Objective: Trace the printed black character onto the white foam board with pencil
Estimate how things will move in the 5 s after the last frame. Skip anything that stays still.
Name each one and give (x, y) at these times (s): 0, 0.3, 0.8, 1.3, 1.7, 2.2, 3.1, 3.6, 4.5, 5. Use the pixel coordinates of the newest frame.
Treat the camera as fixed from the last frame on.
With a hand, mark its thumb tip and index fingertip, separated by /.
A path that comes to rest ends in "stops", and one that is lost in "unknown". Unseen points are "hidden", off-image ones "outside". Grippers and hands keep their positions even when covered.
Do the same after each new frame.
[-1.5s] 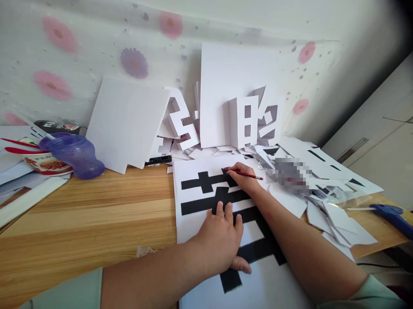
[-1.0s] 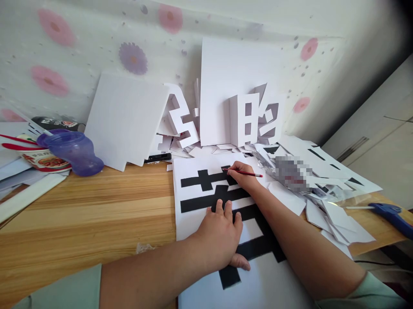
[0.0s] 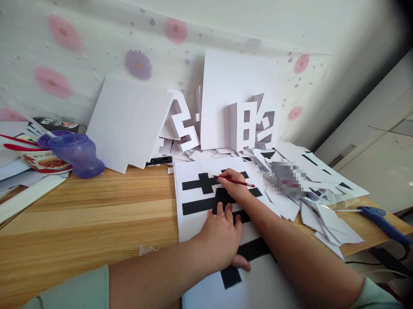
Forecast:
red pencil: (233, 181) (230, 185) (231, 187) (240, 184) (241, 184) (229, 176) (232, 178) (237, 176) stops
right hand: (220, 179)/(220, 179) (218, 183)/(216, 183) (220, 184)/(217, 184) (228, 181)/(226, 183) (230, 180)/(229, 182) (217, 175)/(217, 176) (219, 178)/(220, 180) (222, 179)/(224, 182) (223, 180)/(224, 184) (224, 182)/(226, 186)

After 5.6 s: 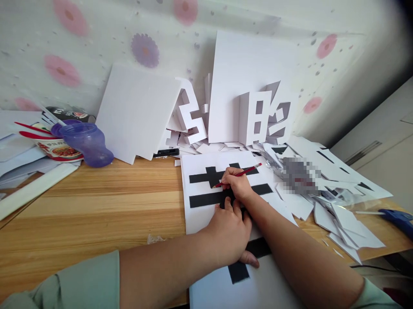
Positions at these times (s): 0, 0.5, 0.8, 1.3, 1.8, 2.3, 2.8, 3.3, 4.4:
red pencil: (238, 175) (241, 174) (243, 173) (246, 172) (238, 175) (236, 175) (235, 175) (236, 174) (220, 176)
right hand: (224, 180)/(227, 183) (227, 179)/(229, 182) (230, 178)/(232, 182) (234, 177)/(234, 180) (223, 180)/(226, 183) (222, 179)/(225, 182) (221, 177)/(223, 181) (220, 176)/(223, 179) (205, 182)/(206, 183)

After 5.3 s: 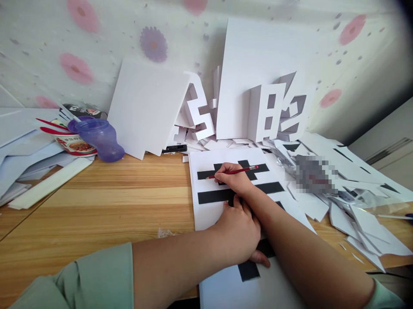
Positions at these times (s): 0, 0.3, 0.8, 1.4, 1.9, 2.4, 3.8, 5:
red pencil: (232, 173) (233, 173) (242, 169) (230, 169) (224, 172) (222, 170) (227, 168) (238, 165)
right hand: (216, 176)/(219, 177) (218, 177)/(220, 178) (226, 174)/(229, 176) (215, 171)/(218, 172) (209, 177)/(211, 178) (206, 174)/(208, 174) (213, 171)/(215, 171) (222, 168)/(224, 170)

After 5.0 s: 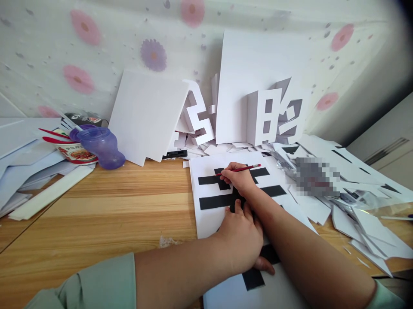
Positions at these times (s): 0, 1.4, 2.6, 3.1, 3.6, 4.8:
red pencil: (239, 170) (240, 168) (243, 168) (249, 166) (249, 166) (273, 155)
right hand: (223, 173)/(225, 175) (224, 170)/(226, 172) (227, 168)/(228, 169) (234, 167)/(235, 168) (235, 168)/(238, 169) (258, 157)/(262, 153)

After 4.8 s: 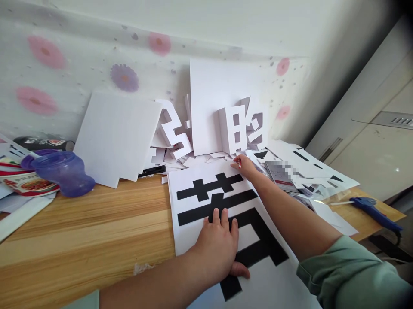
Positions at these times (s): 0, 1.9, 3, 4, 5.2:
red pencil: (245, 163) (320, 193) (250, 178) (258, 176) (245, 174)
right hand: (233, 166)/(236, 162) (294, 192)/(294, 184) (238, 177)/(240, 180) (247, 176)/(248, 178) (232, 173)/(233, 175)

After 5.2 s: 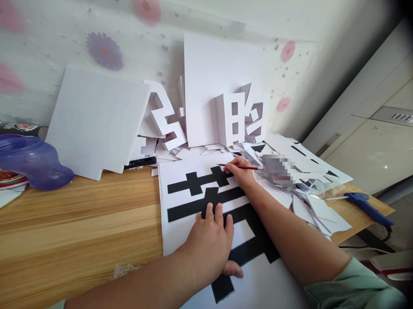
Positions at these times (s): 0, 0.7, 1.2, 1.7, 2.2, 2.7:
red pencil: (241, 167) (238, 170) (239, 170) (233, 171) (241, 169) (276, 204)
right hand: (227, 166)/(228, 168) (223, 169)/(223, 171) (222, 168)/(223, 170) (220, 171)/(222, 173) (225, 167)/(227, 169) (261, 197)/(258, 196)

